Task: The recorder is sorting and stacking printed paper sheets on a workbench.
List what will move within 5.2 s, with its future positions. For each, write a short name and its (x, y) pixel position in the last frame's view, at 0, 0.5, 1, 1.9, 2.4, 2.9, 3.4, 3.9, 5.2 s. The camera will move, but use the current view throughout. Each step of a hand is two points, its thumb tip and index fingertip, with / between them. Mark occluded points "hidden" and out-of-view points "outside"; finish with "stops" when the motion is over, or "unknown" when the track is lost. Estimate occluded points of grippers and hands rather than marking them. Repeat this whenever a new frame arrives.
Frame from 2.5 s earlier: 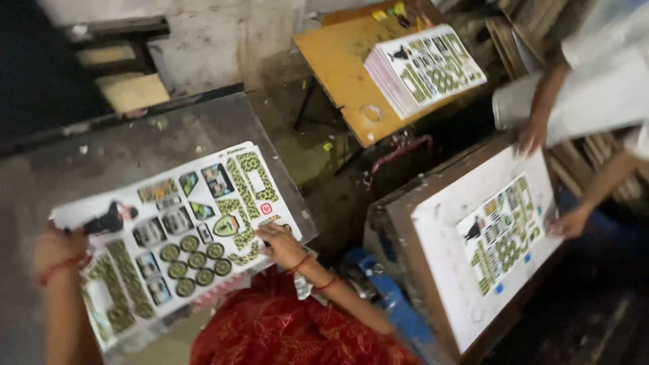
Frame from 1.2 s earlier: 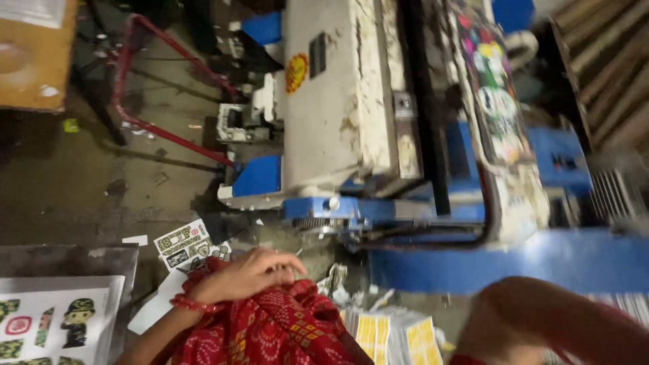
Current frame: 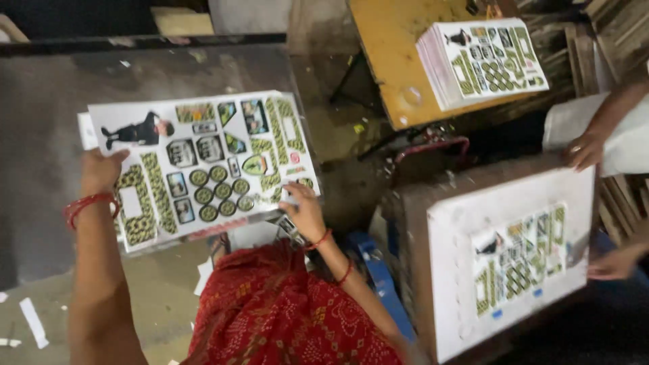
printed sticker sheet: (203, 167) (266, 185) (254, 177) (254, 177) hidden hidden hidden hidden hidden
printed sticker sheet: (519, 258) hidden hidden (573, 261) (269, 164) (244, 181) (253, 174) (253, 174) hidden
printed sticker sheet: (491, 58) (491, 58) (491, 58) (491, 58) (491, 58) hidden hidden hidden (245, 177)
left hand: (127, 150)/(115, 156) (191, 143)/(195, 143) (242, 155)/(234, 146) (427, 241)/(432, 233) (205, 162)/(194, 163) (169, 150)/(166, 141) (208, 148)/(203, 140) (374, 185)/(374, 172) (169, 167)/(155, 160)
right hand: (282, 204)/(286, 187) (344, 211)/(361, 177) (369, 229)/(377, 217) (491, 241)/(507, 246) (339, 204)/(339, 195) (331, 219)/(350, 176) (359, 224)/(371, 206) outside (325, 211)/(336, 176)

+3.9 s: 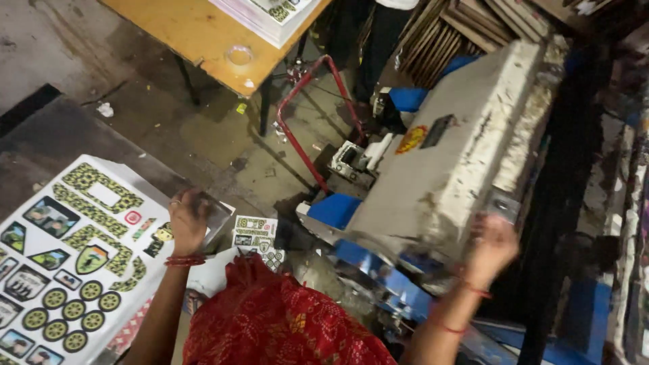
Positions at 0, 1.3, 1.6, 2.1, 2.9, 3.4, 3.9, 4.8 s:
printed sticker sheet: hidden (47, 295) (95, 276) (67, 282) (67, 282) hidden hidden hidden
printed sticker sheet: hidden hidden hidden hidden (389, 150) outside outside (54, 272)
left hand: (206, 203)/(197, 191) outside outside (63, 247)/(42, 238) (284, 212)/(284, 200) outside outside (204, 202)/(197, 186)
right hand: (484, 223)/(484, 216) (172, 262)/(156, 223) (208, 228)/(203, 203) (274, 240)/(273, 227) (334, 182)/(353, 173) (163, 253)/(157, 238) (200, 252)/(187, 207) (458, 233)/(449, 233)

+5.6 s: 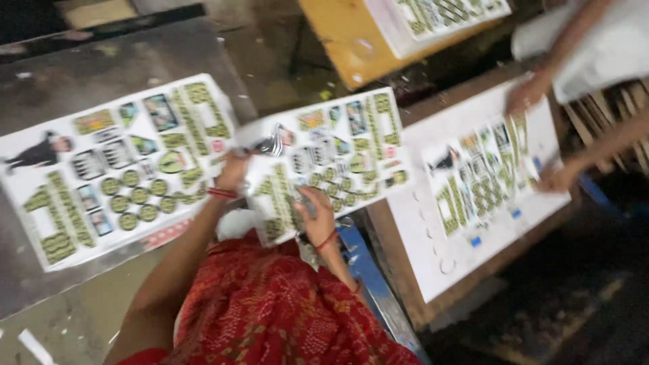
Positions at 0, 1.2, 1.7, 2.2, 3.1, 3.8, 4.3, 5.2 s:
printed sticker sheet: (324, 162) (159, 161) (159, 161) (159, 161) hidden hidden hidden hidden
printed sticker sheet: (479, 172) hidden hidden (486, 220) (144, 174) (146, 159) (146, 159) hidden
printed sticker sheet: hidden outside outside outside hidden hidden hidden (149, 153)
left hand: (256, 163)/(258, 160) (79, 122)/(71, 113) (296, 158)/(293, 145) (345, 214)/(351, 204) (23, 148)/outside (182, 139)/(178, 128) (311, 181)/(312, 169) (64, 141)/(58, 138)
right hand: (297, 202)/(300, 189) (273, 195)/(281, 172) (511, 325)/(504, 316) (421, 213)/(439, 217) (240, 196)/(247, 155) (303, 223)/(307, 214) (612, 351)/(598, 338) (223, 185)/(225, 169)

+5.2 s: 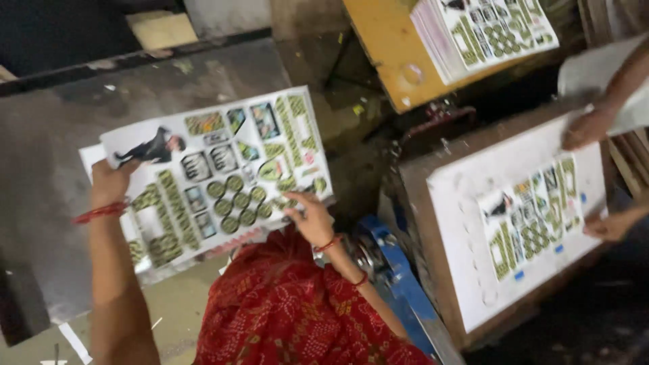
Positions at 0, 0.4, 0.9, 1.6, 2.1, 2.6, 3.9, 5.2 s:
printed sticker sheet: (218, 174) (212, 189) (204, 177) (204, 177) (204, 177) hidden hidden hidden
printed sticker sheet: (529, 218) hidden hidden hidden (439, 200) (194, 179) (234, 170) hidden
printed sticker sheet: (495, 28) (495, 28) (495, 28) (495, 28) (495, 28) (495, 28) hidden (196, 179)
left hand: (142, 160)/(136, 156) (109, 155)/(98, 142) (163, 148)/(151, 139) (379, 212)/(380, 200) (359, 192)/(356, 190) (103, 162)/(86, 155) (361, 186)/(362, 172) (100, 158)/(77, 143)
right hand: (288, 209)/(289, 193) (299, 222)/(312, 176) (314, 225)/(329, 202) outside/(633, 358) (370, 225)/(381, 210) (264, 210)/(274, 180) outside (283, 214)/(295, 175)

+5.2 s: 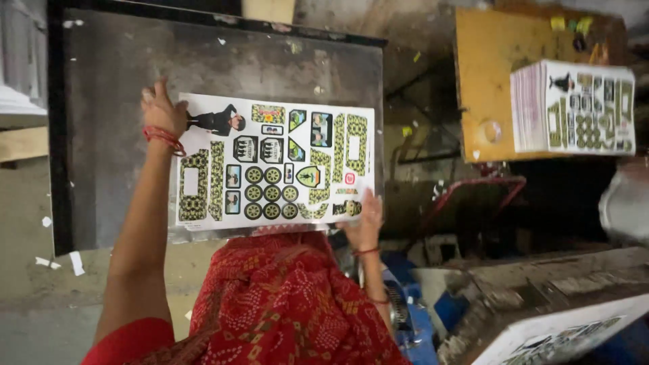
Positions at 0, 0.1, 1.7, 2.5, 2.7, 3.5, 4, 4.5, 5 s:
printed sticker sheet: (274, 162) (273, 165) (342, 206) hidden hidden hidden hidden hidden hidden
printed sticker sheet: (568, 343) hidden (550, 342) (280, 172) (280, 173) (272, 159) (272, 159) (272, 159) hidden
printed sticker sheet: (588, 107) (588, 107) (588, 107) (588, 107) (587, 160) (583, 309) outside (411, 204) (272, 173)
left hand: (187, 107)/(173, 85) (188, 103)/(176, 82) (438, 285)/(441, 281) (186, 119)/(175, 108) (200, 103)/(197, 88) (318, 157)/(321, 145) (413, 272)/(418, 264) (338, 171)/(328, 162) (177, 123)/(159, 108)
right hand: (337, 223)/(364, 192) (344, 230)/(375, 196) (473, 300)/(484, 306) (333, 223)/(353, 198) (350, 229)/(380, 202) (436, 300)/(433, 299) outside (395, 252)/(404, 239) (335, 225)/(355, 198)

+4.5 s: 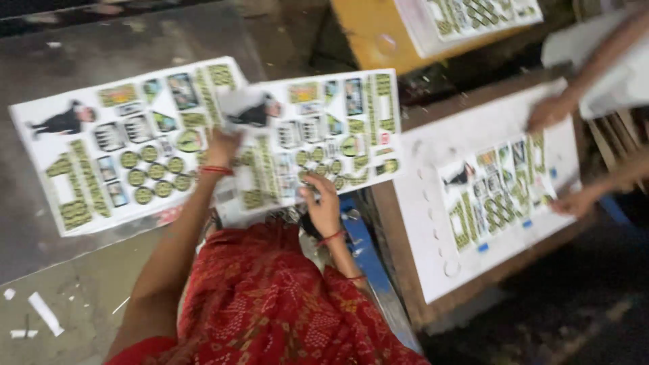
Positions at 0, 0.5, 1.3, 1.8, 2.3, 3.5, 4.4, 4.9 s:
printed sticker sheet: (312, 140) (159, 158) (164, 141) (164, 141) (164, 141) hidden hidden hidden
printed sticker sheet: (497, 188) hidden hidden hidden (397, 171) (157, 153) stops
printed sticker sheet: hidden outside outside outside outside hidden hidden (345, 159)
left hand: (246, 138)/(235, 133) (42, 139)/(16, 130) (200, 126)/(190, 110) (321, 180)/(325, 169) (336, 178)/(337, 174) (66, 107)/(66, 112) (349, 200)/(352, 189) (276, 153)/(277, 153)
right hand: (299, 189)/(305, 174) (235, 185)/(243, 150) (313, 221)/(320, 209) (605, 360)/(591, 346) (342, 194)/(357, 180) (260, 187)/(281, 154) (555, 282)/(538, 281) (317, 194)/(322, 179)

